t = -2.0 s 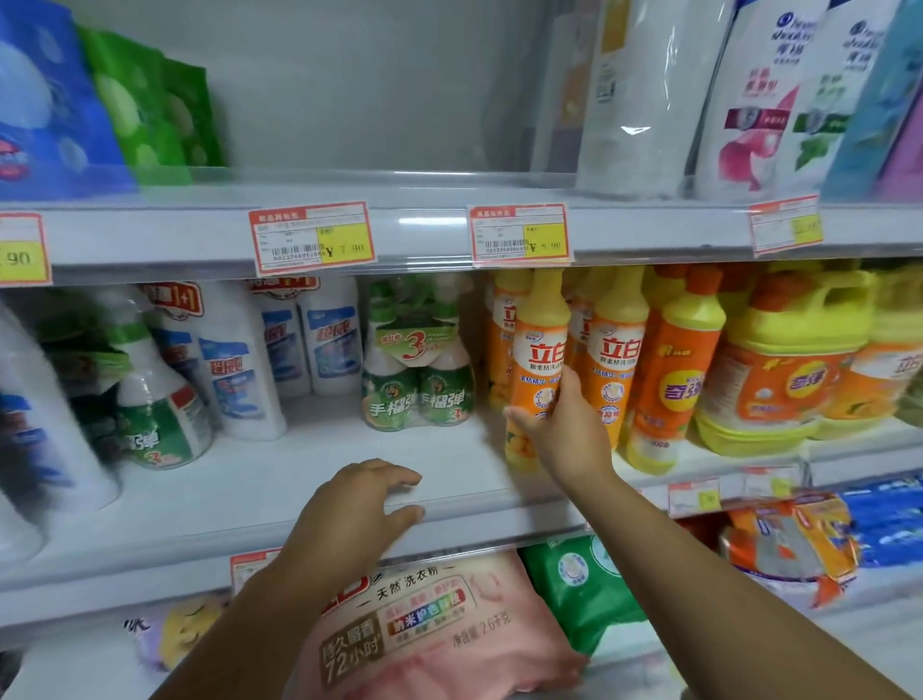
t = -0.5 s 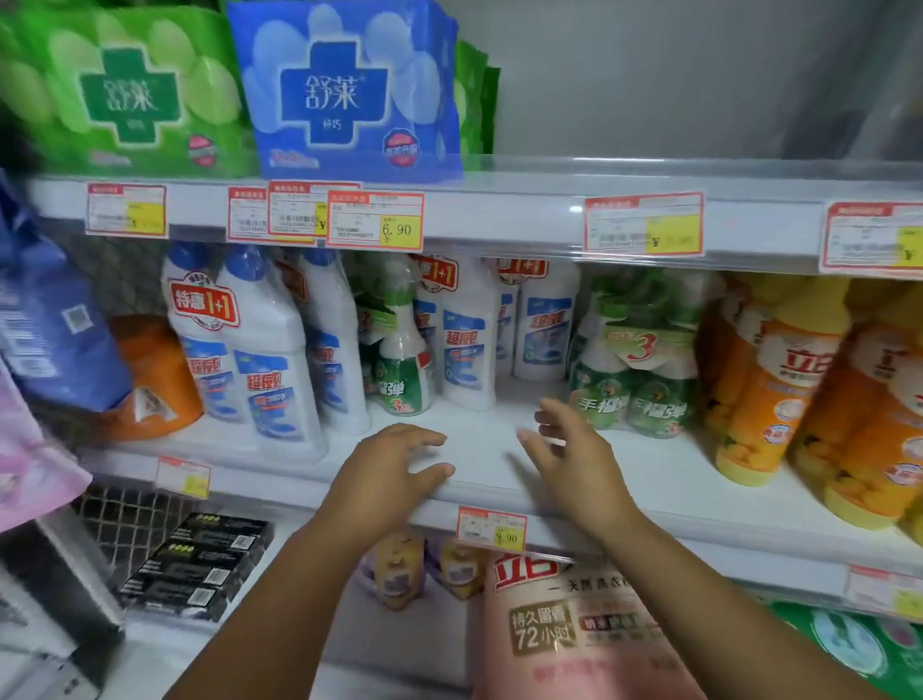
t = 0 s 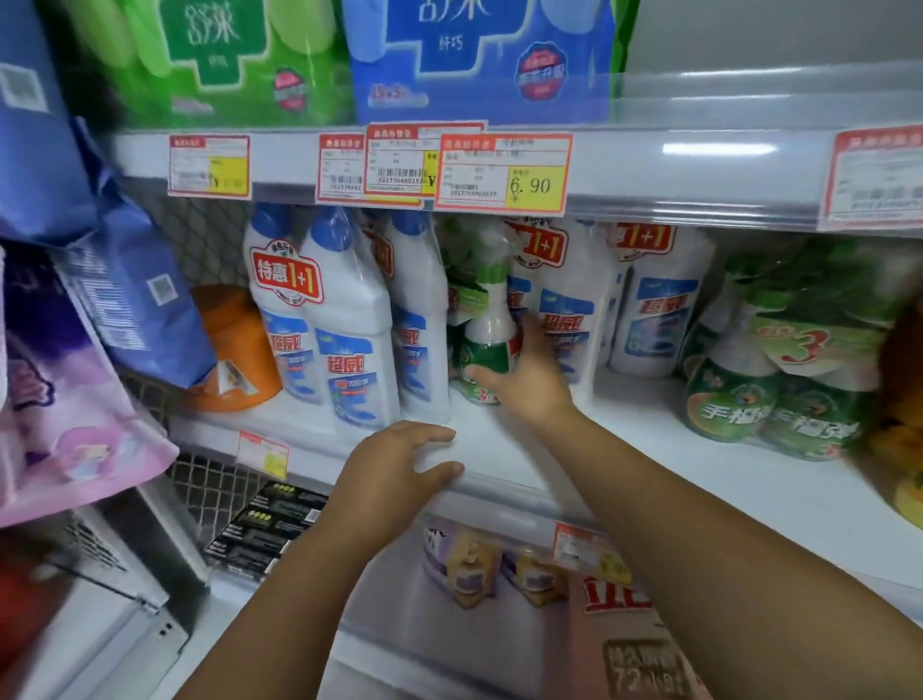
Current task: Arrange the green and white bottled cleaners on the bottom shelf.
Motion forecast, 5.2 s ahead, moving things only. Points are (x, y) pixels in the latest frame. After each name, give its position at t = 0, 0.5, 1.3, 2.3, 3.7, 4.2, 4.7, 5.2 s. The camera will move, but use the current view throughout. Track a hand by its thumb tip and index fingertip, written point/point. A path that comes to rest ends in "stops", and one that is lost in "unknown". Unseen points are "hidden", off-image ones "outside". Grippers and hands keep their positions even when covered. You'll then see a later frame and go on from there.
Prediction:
green and white spray bottle twin pack: (483, 318) (572, 372) (841, 414) (829, 415) (852, 416) stops
white and blue cleaner twin pack: (560, 303) (560, 303) (560, 303) (560, 303) (560, 303) (555, 320) (588, 333) (604, 320)
left hand: (461, 462)/(455, 430) (517, 459)/(505, 416) (794, 496)/(743, 405) (811, 494)/(743, 400) (497, 434)/(484, 386) (539, 400)/(505, 343) (563, 382)/(534, 341) (565, 360)/(545, 325)
right hand: (465, 368)/(513, 318) (586, 442)/(610, 378) (880, 497)/outside outside (564, 376)/(604, 331) (573, 387)/(583, 354) (641, 412)/(658, 368) (620, 415)/(670, 340)

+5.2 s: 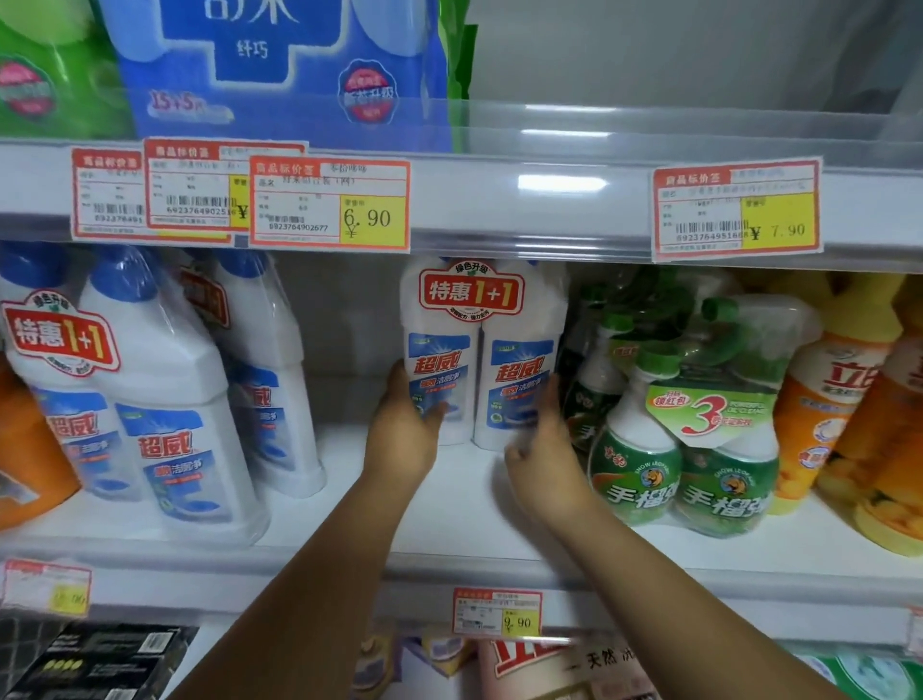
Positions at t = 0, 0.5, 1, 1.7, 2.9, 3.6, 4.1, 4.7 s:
white and blue cleaner twin pack: (264, 375) (264, 375) (264, 375) (264, 375) (469, 382) (492, 373) (490, 374) (476, 377)
left hand: (446, 399)/(422, 364) (445, 419)/(422, 357) (457, 421)/(421, 355) (252, 567)/(262, 520) (316, 552)/(319, 501) (319, 547)/(322, 503) (301, 559)/(303, 511) (151, 586)/(156, 535)
right hand: (507, 449)/(543, 367) (511, 448)/(543, 375) (518, 448)/(546, 375) (322, 461)/(344, 408) (479, 452)/(533, 405) (485, 441)/(556, 375) (480, 458)/(557, 402) (155, 494)/(204, 432)

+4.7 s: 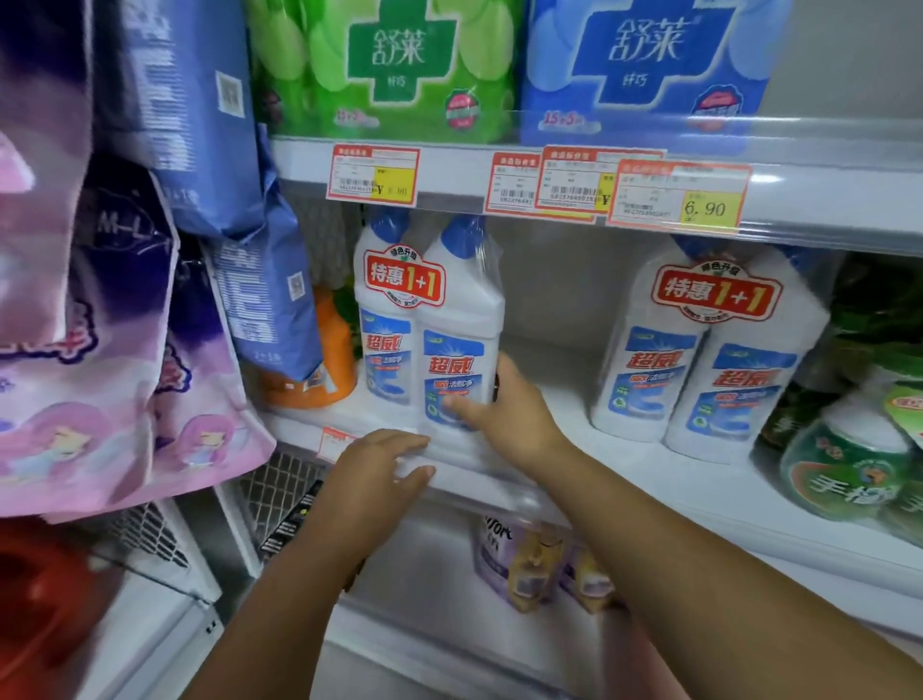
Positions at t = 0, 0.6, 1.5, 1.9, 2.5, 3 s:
white and blue cleaner twin pack: (428, 325) (636, 373) (719, 379) (712, 376) stops
left hand: (432, 462)/(429, 430) (492, 459)/(487, 421) (659, 454)/(640, 398) (660, 451)/(631, 398) (688, 456)/(641, 396) (679, 485)/(637, 410)
right hand: (441, 400)/(463, 363) (660, 453)/(663, 411) (753, 454)/(784, 407) (760, 457)/(786, 410) (805, 512)/(816, 443) (819, 537)/(827, 462)

